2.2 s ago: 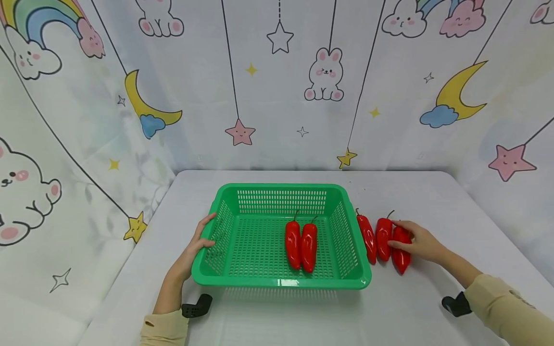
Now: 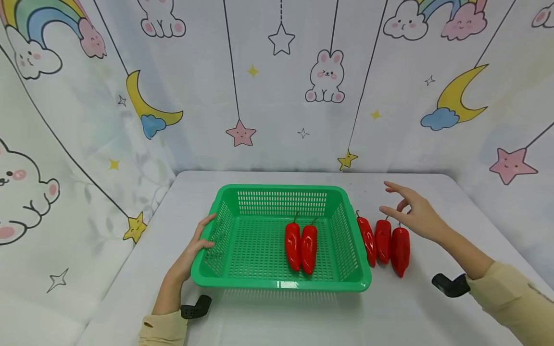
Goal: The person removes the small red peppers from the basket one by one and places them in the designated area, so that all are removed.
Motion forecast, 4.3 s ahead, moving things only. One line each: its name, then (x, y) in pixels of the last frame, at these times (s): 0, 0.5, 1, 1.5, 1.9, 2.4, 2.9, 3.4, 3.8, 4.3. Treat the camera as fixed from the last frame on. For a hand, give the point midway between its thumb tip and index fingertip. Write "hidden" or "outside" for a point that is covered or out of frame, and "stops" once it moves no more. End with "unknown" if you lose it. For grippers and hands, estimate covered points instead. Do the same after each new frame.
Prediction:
right hand: (386, 197) (366, 192) (340, 191) (318, 191) (304, 193) (292, 199) (283, 209) (277, 222) (278, 230) (278, 237)

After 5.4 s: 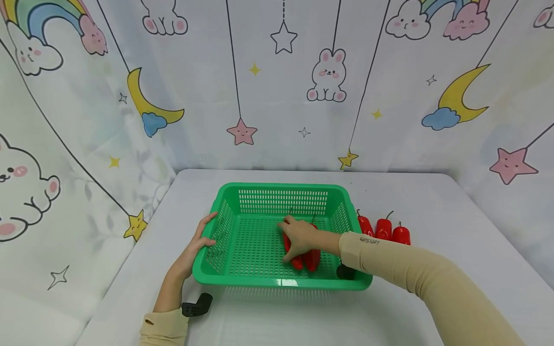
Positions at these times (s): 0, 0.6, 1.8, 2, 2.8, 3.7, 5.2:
red pepper: (292, 247) (288, 237) (302, 216) (305, 215) (321, 216) (343, 211) (395, 205)
right hand: (280, 242) (277, 232) (289, 211) (293, 209) (309, 207) (331, 203) (386, 198)

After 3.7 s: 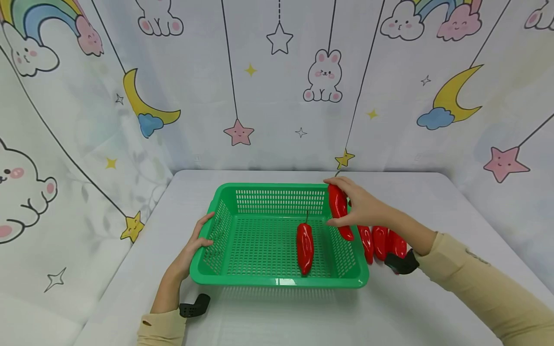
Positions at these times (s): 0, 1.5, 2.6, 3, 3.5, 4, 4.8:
red pepper: (339, 210) (390, 204) (421, 222) (423, 229) (424, 233) (421, 240) (417, 249)
right hand: (327, 202) (381, 197) (415, 215) (416, 221) (417, 226) (414, 232) (410, 243)

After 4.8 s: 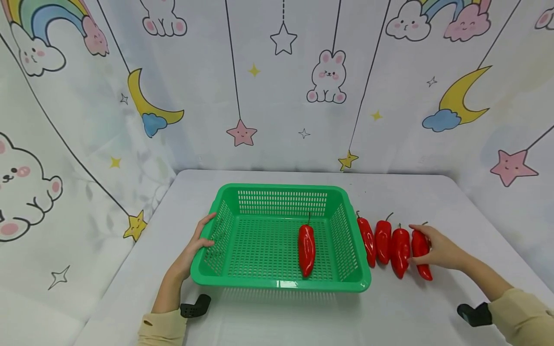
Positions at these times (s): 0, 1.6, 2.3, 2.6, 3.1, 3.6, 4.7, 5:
right hand: (413, 247) (408, 246) (415, 235) (414, 229) (407, 224) (396, 213) (358, 207) (347, 209)

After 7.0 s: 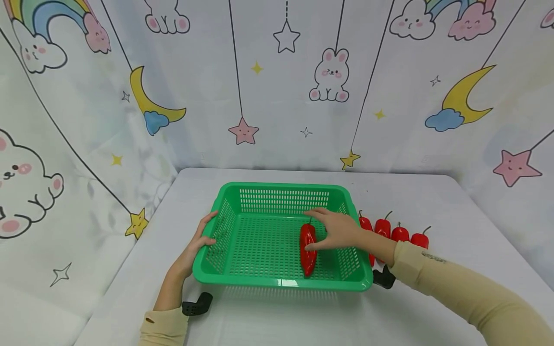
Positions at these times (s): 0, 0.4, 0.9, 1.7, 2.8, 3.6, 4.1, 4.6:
red pepper: (308, 249) (308, 249) (307, 249) (310, 250) (312, 247) (324, 232) (333, 227) (350, 222)
right hand: (307, 231) (302, 238) (299, 244) (300, 250) (303, 243) (314, 226) (324, 219) (341, 215)

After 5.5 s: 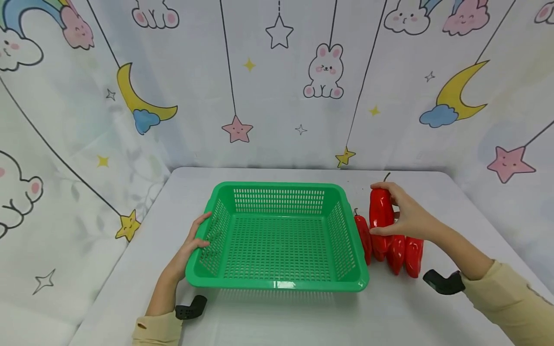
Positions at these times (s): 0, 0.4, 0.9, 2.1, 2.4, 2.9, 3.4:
red pepper: (381, 216) (397, 217) (412, 217) (447, 229) (450, 231) (447, 242) (439, 254)
right hand: (374, 209) (390, 210) (407, 209) (444, 220) (446, 223) (441, 235) (432, 248)

